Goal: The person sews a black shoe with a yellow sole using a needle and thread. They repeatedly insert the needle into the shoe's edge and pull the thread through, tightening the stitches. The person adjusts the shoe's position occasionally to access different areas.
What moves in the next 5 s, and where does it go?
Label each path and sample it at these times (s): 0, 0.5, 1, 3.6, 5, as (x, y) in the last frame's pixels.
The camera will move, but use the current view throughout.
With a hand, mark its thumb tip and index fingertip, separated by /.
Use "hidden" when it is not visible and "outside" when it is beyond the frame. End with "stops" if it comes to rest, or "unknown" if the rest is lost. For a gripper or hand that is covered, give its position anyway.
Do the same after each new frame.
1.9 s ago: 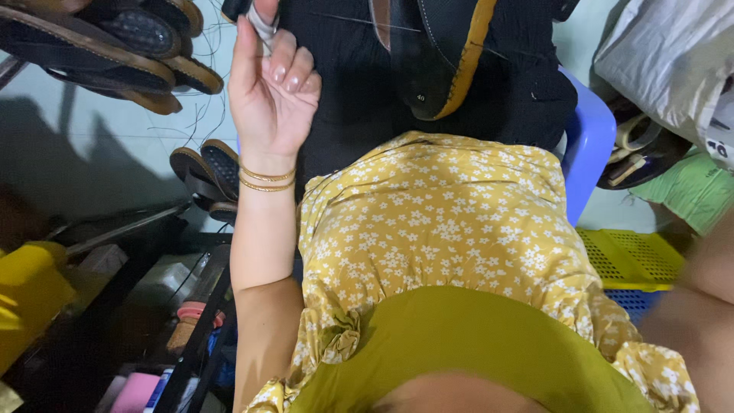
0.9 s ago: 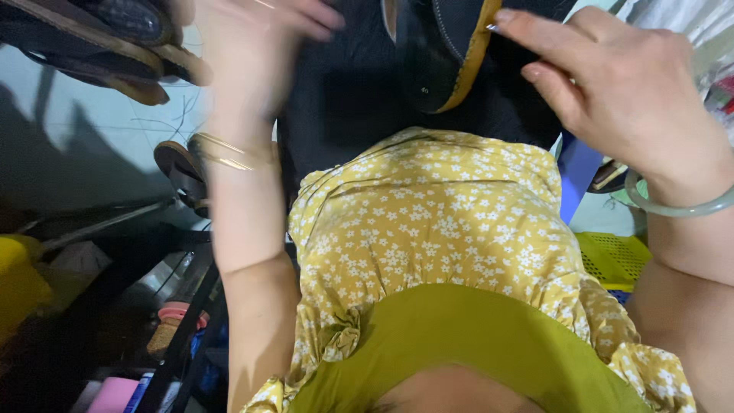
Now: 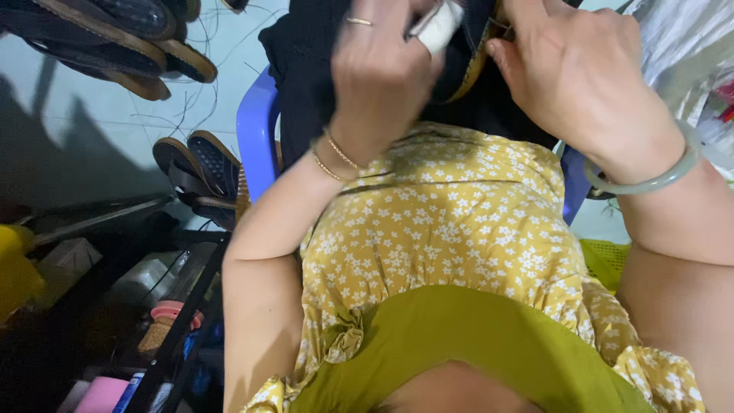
left hand: (432, 33)/(425, 30) (446, 41)/(436, 49) (438, 42)/(417, 48) (475, 92)/(426, 96) (477, 98)/(437, 79)
right hand: (496, 53)/(520, 24) (498, 53)/(528, 26) (594, 129)/(557, 92) (619, 64)/(611, 35) (532, 41)/(525, 26)

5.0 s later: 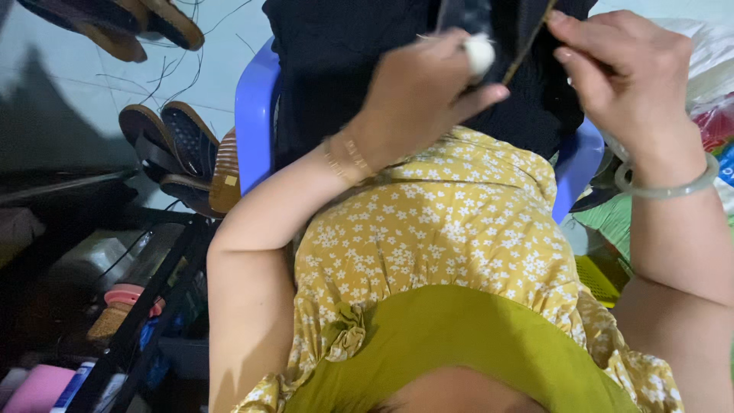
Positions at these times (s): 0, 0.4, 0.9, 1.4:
black sandal with yellow sole: (499, 29) (536, 43) (524, 42) (491, 59)
left hand: (504, 94)/(465, 69) (518, 81)/(456, 61) (436, 43)/(436, 63) (423, 63)/(441, 53)
right hand: (560, 43)/(555, 26) (591, 34)/(589, 42) (590, 34)/(593, 39) (535, 97)/(525, 69)

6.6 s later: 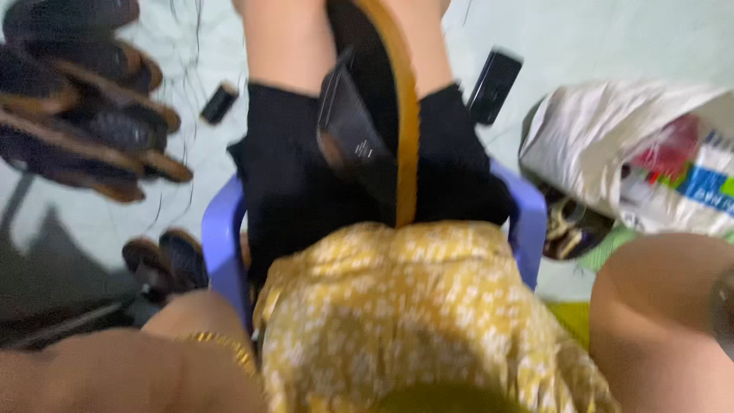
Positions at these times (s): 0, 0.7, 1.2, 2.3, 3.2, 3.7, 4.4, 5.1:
right hand: (719, 156)/(699, 150) (679, 171)/(661, 163) (676, 176)/(660, 166) (665, 229)/(650, 216) (652, 219)/(640, 202) (631, 224)/(621, 205) (545, 249)/(537, 231) (338, 287)/(323, 248)

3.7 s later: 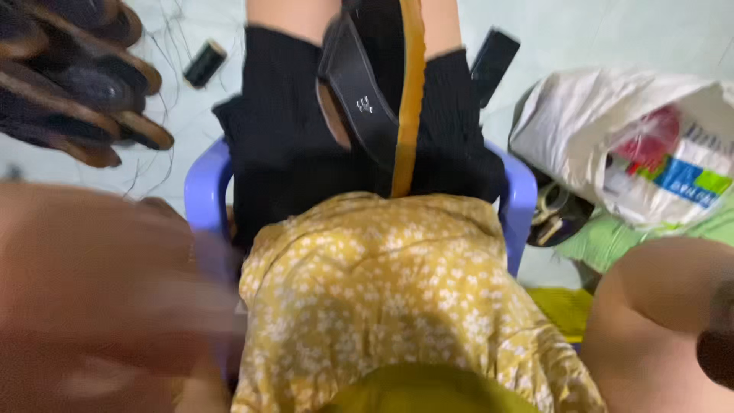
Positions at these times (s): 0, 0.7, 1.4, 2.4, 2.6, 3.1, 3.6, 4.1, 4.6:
black sandal with yellow sole: (378, 80) (378, 80) (378, 80) (378, 80) (378, 80) (378, 80) (393, 156) (396, 158) (396, 162)
wooden-handled sewing awl: hidden hidden hidden hidden hidden (678, 343) (516, 190) (428, 168) hidden
left hand: (229, 121)/(211, 162) (223, 114)/(203, 165) (236, 109)/(214, 165) (206, 122)/(113, 235) (218, 120)/(117, 232) (328, 203)/(322, 203) (376, 187)/(366, 184) (376, 182)/(368, 176) (379, 180)/(370, 182)
right hand: (652, 242)/(641, 222) (561, 265)/(553, 246) (356, 298)/(342, 258) (183, 334)/(129, 289) (343, 356)/(275, 357) (690, 388)/outside (477, 201)/(475, 155) (459, 190)/(440, 169) (434, 186)/(414, 168)

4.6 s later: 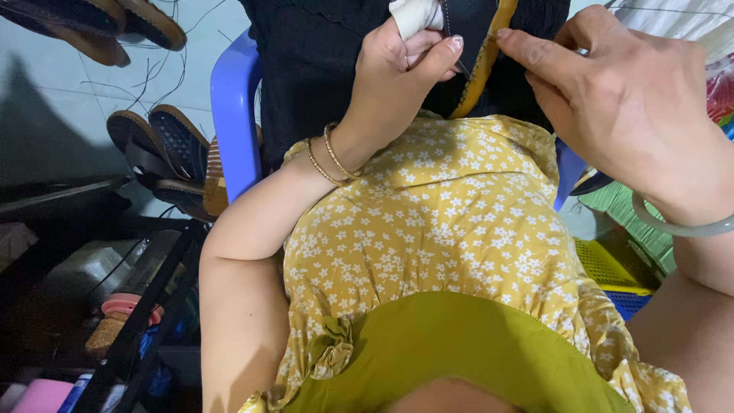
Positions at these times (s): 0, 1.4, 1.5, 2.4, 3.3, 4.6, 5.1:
black sandal with yellow sole: (473, 29) (462, 21) (462, 21) (465, 38) stops
wooden-handled sewing awl: hidden (517, 42) (524, 44) hidden hidden hidden (615, 90)
left hand: (461, 48)/(444, 51) (422, 43)/(415, 45) (408, 73)/(404, 67) (434, 89)/(421, 95) (398, 33)/(356, 56) unknown
right hand: (531, 65)/(508, 35) (483, 50)/(493, 53) (493, 54)/(488, 46) (497, 61)/(488, 48) (622, 129)/(597, 95) unknown

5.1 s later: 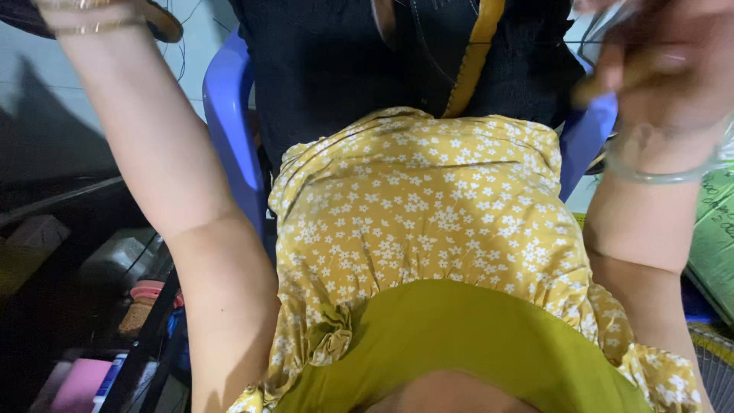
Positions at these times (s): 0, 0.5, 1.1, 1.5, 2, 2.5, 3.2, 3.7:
black sandal with yellow sole: (447, 29) (447, 29) (461, 22) (454, 17) (463, 25) (464, 29) (473, 27) (450, 29)
wooden-handled sewing awl: (631, 71) hidden hidden hidden (505, 28) (513, 35) (557, 35) (587, 35)
black sewing thread: (539, 42) hidden hidden hidden hidden hidden hidden (512, 38)
left hand: (65, 29)/(91, 17) (310, 58)/(281, 64) (477, 70)/(440, 75) (472, 58)/(431, 70) (382, 36)/(381, 51) (430, 56)/(414, 54) (430, 58)/(436, 20) (341, 31)/(299, 60)
right hand: (673, 29)/(648, 64) (600, 42)/(603, 36) (545, 56)/(517, 4) (512, 45)/(502, 14) (508, 51)/(519, 23) (508, 52)/(511, 7) (565, 81)/(543, 32) (524, 57)/(540, 39)

